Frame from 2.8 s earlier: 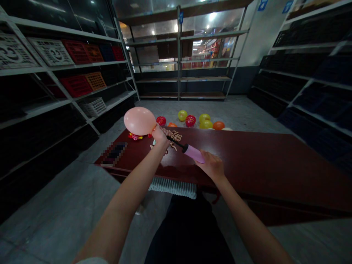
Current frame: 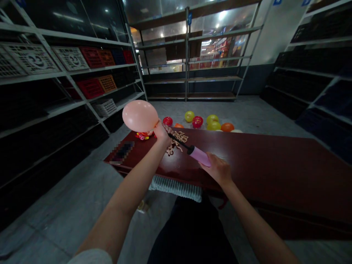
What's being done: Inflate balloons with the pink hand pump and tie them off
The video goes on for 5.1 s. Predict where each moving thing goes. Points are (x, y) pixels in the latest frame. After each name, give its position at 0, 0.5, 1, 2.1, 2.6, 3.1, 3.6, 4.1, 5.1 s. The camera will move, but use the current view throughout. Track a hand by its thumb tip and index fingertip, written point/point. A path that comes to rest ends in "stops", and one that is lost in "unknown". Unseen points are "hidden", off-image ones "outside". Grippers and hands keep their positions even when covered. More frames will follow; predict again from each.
pale pink balloon: (140, 116) (150, 117) (148, 131) (159, 126) (129, 124) (144, 109) (154, 126) (120, 112) (149, 126)
left hand: (161, 119)/(161, 127) (169, 120)/(172, 129) (165, 127)/(168, 137) (179, 129)/(181, 137) (150, 125)/(152, 132) (165, 116)/(169, 125) (174, 127)/(177, 137) (145, 115)/(150, 125) (169, 124)/(173, 135)

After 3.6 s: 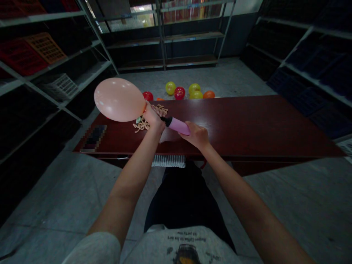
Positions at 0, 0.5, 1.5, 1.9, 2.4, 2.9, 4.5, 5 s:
pale pink balloon: (120, 100) (55, 84) (113, 101) (47, 80) (108, 61) hidden (56, 103) (102, 69)
pink hand pump: (175, 125) (173, 126) (175, 126) (173, 125) (182, 120) (176, 124) (163, 125) (173, 118)
left hand: (147, 99)/(152, 110) (103, 85)/(114, 99) (139, 95)/(147, 109) (97, 81)/(113, 98) (140, 74)/(151, 90) unknown
right hand: (181, 132)/(185, 124) (179, 133)/(183, 124) (180, 133)/(184, 124) (179, 133)/(182, 123) (184, 129)/(189, 121) (181, 131)/(184, 122) (172, 129)/(173, 121) (177, 126)/(181, 118)

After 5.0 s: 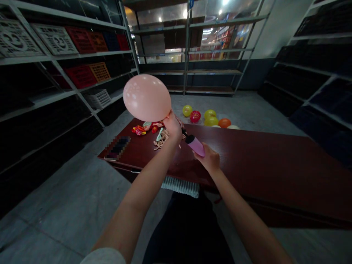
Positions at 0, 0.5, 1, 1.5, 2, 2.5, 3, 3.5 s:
pale pink balloon: (147, 98) (128, 93) (102, 86) (150, 111) (115, 110) (127, 84) (147, 107) (108, 101)
pink hand pump: (194, 144) (189, 147) (188, 145) (192, 145) (184, 148) (191, 143) (190, 145) (186, 147)
right hand: (195, 151)/(200, 144) (191, 154)/(195, 146) (190, 154)/(195, 146) (192, 152)/(197, 145) (188, 155)/(192, 147) (191, 152)/(197, 144) (191, 152)/(196, 145) (188, 154)/(192, 146)

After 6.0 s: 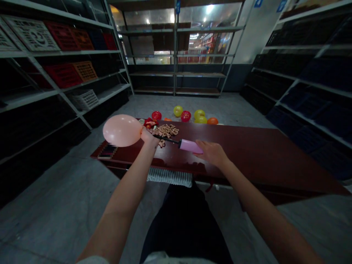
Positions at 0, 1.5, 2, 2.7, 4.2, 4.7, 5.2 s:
pale pink balloon: hidden (128, 130) (130, 123) (125, 134) (137, 123) (118, 125) (135, 123)
pink hand pump: (186, 145) (203, 149) (186, 141) (197, 154) (181, 146) (186, 145) (189, 147)
right hand: (194, 153)/(195, 142) (213, 156)/(212, 148) (191, 150)/(194, 140) (205, 163)/(208, 155) (184, 153)/(189, 151) (193, 152)/(196, 145) (194, 153)/(197, 147)

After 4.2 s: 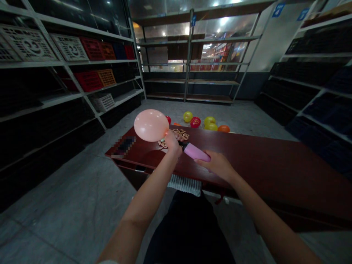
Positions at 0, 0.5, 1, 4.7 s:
pale pink balloon: (151, 125) (133, 127) (148, 126) (171, 109)
pink hand pump: (192, 151) (197, 151) (200, 154) (196, 148)
left hand: (174, 130)/(172, 135) (159, 126)/(158, 129) (171, 131)/(171, 134) (189, 119)/(181, 120)
right hand: (195, 159)/(200, 157) (204, 159)/(207, 151) (205, 160)/(208, 154) (202, 148)/(188, 153)

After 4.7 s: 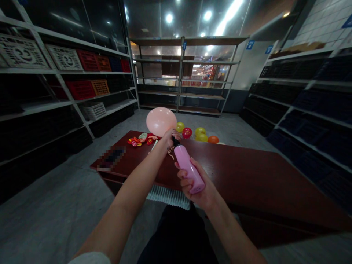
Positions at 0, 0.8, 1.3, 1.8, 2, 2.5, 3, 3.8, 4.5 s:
pale pink balloon: (161, 121) (171, 121) (147, 122) (128, 136) (145, 130) (130, 136) (143, 141) (116, 126) (143, 129)
pink hand pump: (184, 159) (186, 158) (186, 172) (190, 159) (185, 157) (187, 159) (192, 159) (188, 158) (188, 158)
left hand: (178, 130)/(171, 132) (182, 130)/(174, 133) (166, 127)/(160, 129) (160, 132)/(159, 138) (166, 138)/(166, 143) (158, 138)/(159, 139) (169, 139)/(170, 144) (148, 132)/(149, 136) (165, 137)/(166, 142)
right hand: (189, 159)/(176, 164) (190, 155)/(178, 161) (193, 172)/(179, 180) (196, 169)/(196, 156) (192, 167)/(192, 154) (196, 166)/(195, 158) (200, 166)/(200, 158) (196, 166)/(197, 157) (194, 165)/(196, 157)

